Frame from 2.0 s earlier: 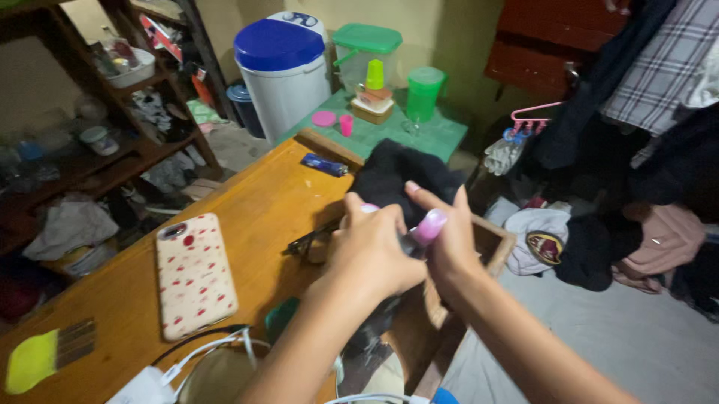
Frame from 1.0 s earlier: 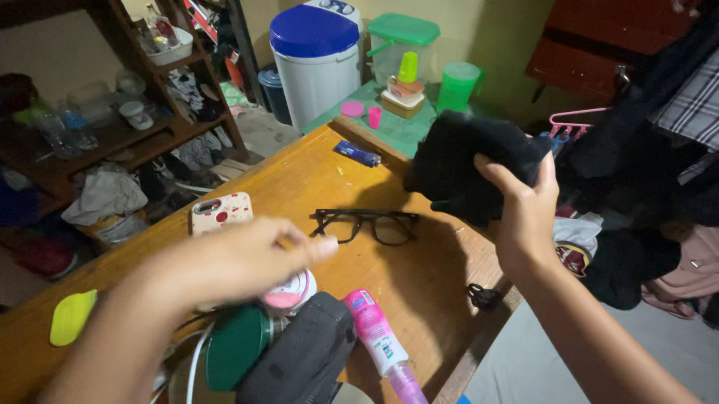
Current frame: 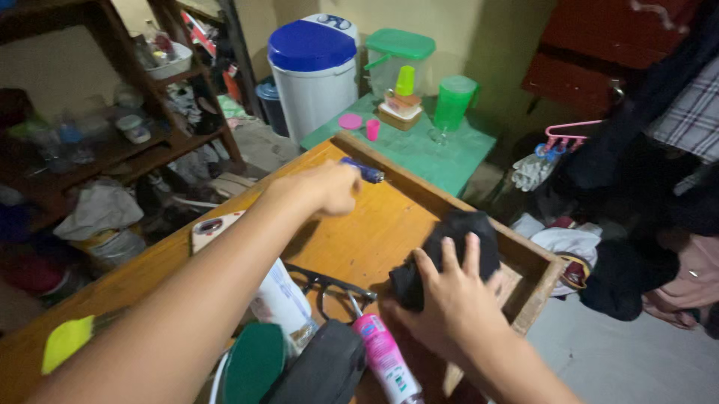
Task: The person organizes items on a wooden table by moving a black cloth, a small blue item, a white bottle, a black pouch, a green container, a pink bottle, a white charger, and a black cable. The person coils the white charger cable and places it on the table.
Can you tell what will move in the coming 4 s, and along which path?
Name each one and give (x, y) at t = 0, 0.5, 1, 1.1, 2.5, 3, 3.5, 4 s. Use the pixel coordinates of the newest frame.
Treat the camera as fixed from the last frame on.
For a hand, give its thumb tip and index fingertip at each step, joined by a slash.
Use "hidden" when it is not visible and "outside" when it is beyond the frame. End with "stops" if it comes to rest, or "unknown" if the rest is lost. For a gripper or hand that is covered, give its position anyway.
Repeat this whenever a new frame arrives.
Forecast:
black cloth: (447, 256) (405, 206) (350, 203) (341, 233) (336, 253) (461, 295) (445, 276) hidden
small blue lighter: (364, 171) (361, 177) hidden hidden hidden (305, 190) (301, 150) (298, 156)
left hand: (340, 203)/(355, 194) (365, 190)/(361, 164) (298, 214)/(285, 189) (305, 181)/(285, 182) (284, 140)/(268, 158) (307, 172)/(294, 205) (302, 129)/(301, 159) (319, 121)/(313, 148)
right hand: (391, 310)/(416, 247) (387, 265)/(380, 220) (348, 241)/(349, 207) (346, 260)/(349, 242) (355, 298)/(331, 264) (476, 316)/(460, 270) (433, 233)/(439, 213) outside/(74, 374)

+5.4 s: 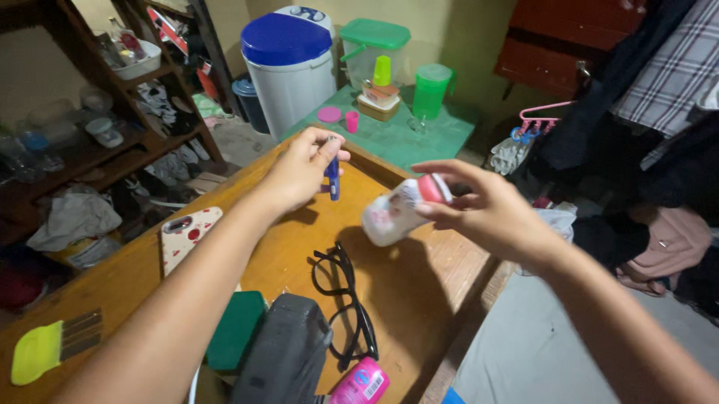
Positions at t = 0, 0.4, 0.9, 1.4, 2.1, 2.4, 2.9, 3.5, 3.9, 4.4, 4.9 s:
small blue lighter: (334, 175) (383, 211) (412, 217) (427, 217) (452, 223) (453, 219) (423, 220) (442, 221) stops
white bottle with pink cap: (404, 210) (476, 222) (491, 221) (493, 218) (500, 229) stops
black-framed eyeglasses: (343, 305) (343, 305) (343, 305) (343, 305) (343, 305) (343, 305) (343, 305) (343, 305) (335, 282) (373, 197) (382, 189)
left hand: (338, 143)/(338, 143) (389, 176)/(389, 173) (423, 199)/(417, 193) (433, 210)/(425, 198) (457, 216)/(466, 205) (457, 205)/(461, 195) (408, 200)/(411, 193) (415, 186)/(401, 180) (307, 214)/(304, 215) (319, 190)/(314, 184) (338, 224)/(341, 202)
right hand: (426, 215)/(416, 173) (509, 228)/(472, 204) (487, 225)/(474, 177) (480, 185)/(509, 184) (497, 160)/(544, 196) (551, 152)/(568, 174) (553, 163)/(558, 163) (493, 145)/(494, 140) (346, 296)/(366, 290) (380, 192)/(388, 180) (402, 185)/(394, 170)

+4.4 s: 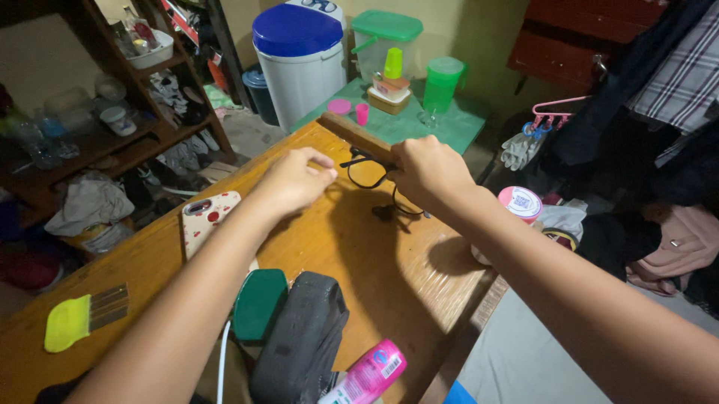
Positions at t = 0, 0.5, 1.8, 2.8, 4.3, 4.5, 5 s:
black pouch: (300, 338) (300, 338) (376, 258) (422, 233) (458, 255) (467, 263) (467, 271)
black-framed eyeglasses: (384, 183) (393, 176) (405, 190) stops
left hand: (330, 176)/(325, 171) (348, 211)/(350, 189) (384, 278)/(358, 255) (442, 248)/(412, 238) (468, 300)/(442, 271) (477, 297)/(451, 266) (441, 266)/(423, 277)
right hand: (391, 179)/(399, 167) (413, 173)/(405, 158) (405, 251)/(387, 225) (450, 241)/(442, 194) (513, 270)/(473, 213) (514, 275)/(466, 228) (536, 242)/(474, 227)

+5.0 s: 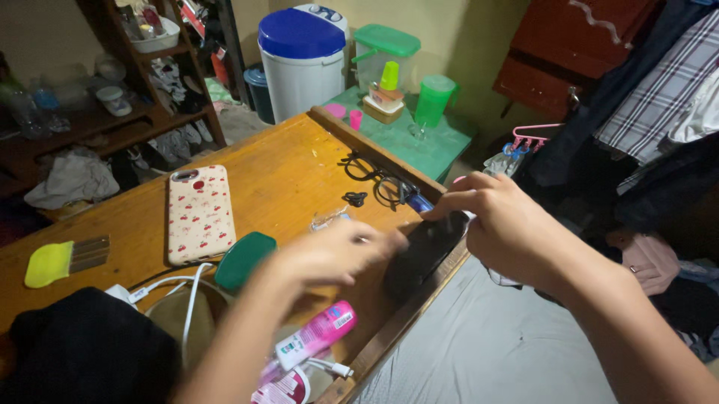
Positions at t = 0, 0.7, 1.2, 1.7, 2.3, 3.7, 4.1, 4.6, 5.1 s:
jar with green lid: (245, 265) (245, 265) (245, 265) hidden hidden (314, 220) (318, 232) (287, 237) (298, 234)
pink spray bottle: (309, 340) (309, 340) (309, 340) (309, 340) (309, 340) (309, 340) (309, 340) (277, 360) (370, 183)
small clear plastic packet: (329, 221) (350, 210) (414, 130) (399, 156) (393, 161) (386, 158) stops
left hand: (400, 245)/(387, 259) (329, 211)/(340, 194) (371, 188)/(353, 133) (405, 207)/(356, 119) (405, 201)/(361, 119) (324, 166)/(330, 195) (345, 221)/(307, 197) (319, 226)/(293, 209) (327, 228)/(301, 211)
right hand: (481, 228)/(431, 211) (367, 199)/(343, 173) (436, 147)/(430, 136) (418, 154)/(417, 152) (406, 164)/(416, 153) (321, 243)/(331, 191) (379, 199)/(375, 187) (306, 370)/(266, 347) (370, 207)/(369, 156)

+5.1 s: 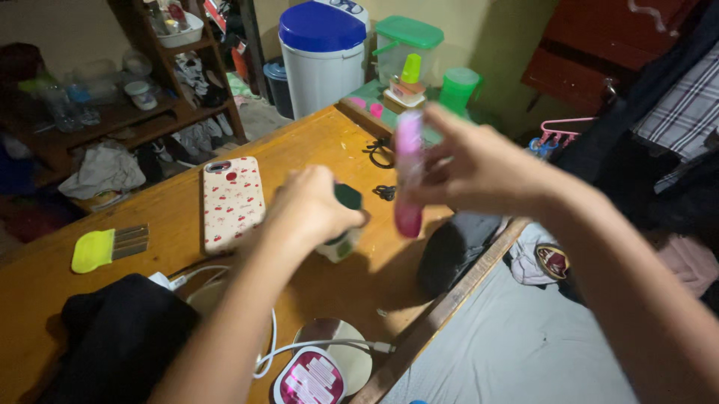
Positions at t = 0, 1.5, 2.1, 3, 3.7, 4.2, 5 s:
jar with green lid: (342, 221) (435, 219) (432, 227) stops
pink spray bottle: (409, 173) (481, 177) (478, 176) (472, 175) stops
pink and white spouted sachet: (309, 379) (309, 379) (309, 379) (308, 306) (349, 167) (401, 190) hidden
left hand: (362, 218)/(335, 201) (446, 199)/(425, 193) (310, 129)/(310, 138) (242, 159)/(256, 169) (342, 160)/(334, 155) (403, 181)/(402, 162) (288, 214)/(294, 210)
right hand: (409, 197)/(407, 146) (470, 185)/(467, 162) (403, 156)/(395, 141) (324, 307)/(311, 278) (376, 167)/(380, 164) (464, 112)/(456, 120) (369, 247)/(337, 212)

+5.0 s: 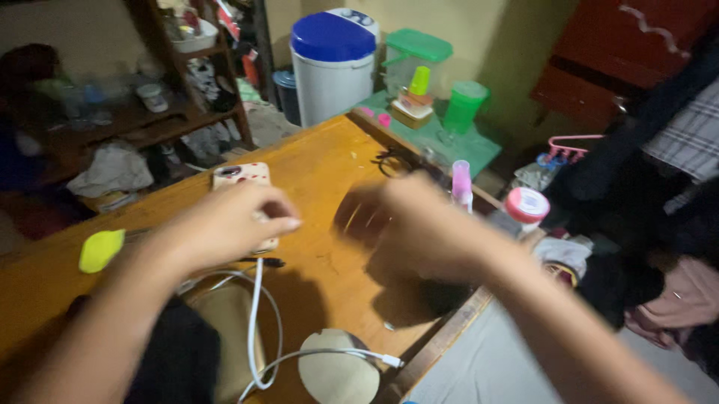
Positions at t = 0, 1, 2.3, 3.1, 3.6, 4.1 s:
pink spray bottle: (462, 185) hidden (483, 183) (477, 188) stops
white charger with cable: (208, 281) (265, 279) (330, 248) (334, 263) (236, 253) (236, 255)
black cable: (253, 261) (253, 261) (253, 261) (253, 261) (208, 273) (177, 281)
left hand: (291, 225)/(297, 221) (286, 231)/(296, 246) (346, 197)/(364, 184) (338, 202)/(368, 190) (252, 290)/(233, 234) (192, 284)/(191, 242)
right hand: (371, 262)/(340, 226) (389, 230)/(393, 210) (484, 183)/(486, 164) (409, 173)/(406, 140) (288, 258)/(297, 225) (290, 223)/(290, 219)

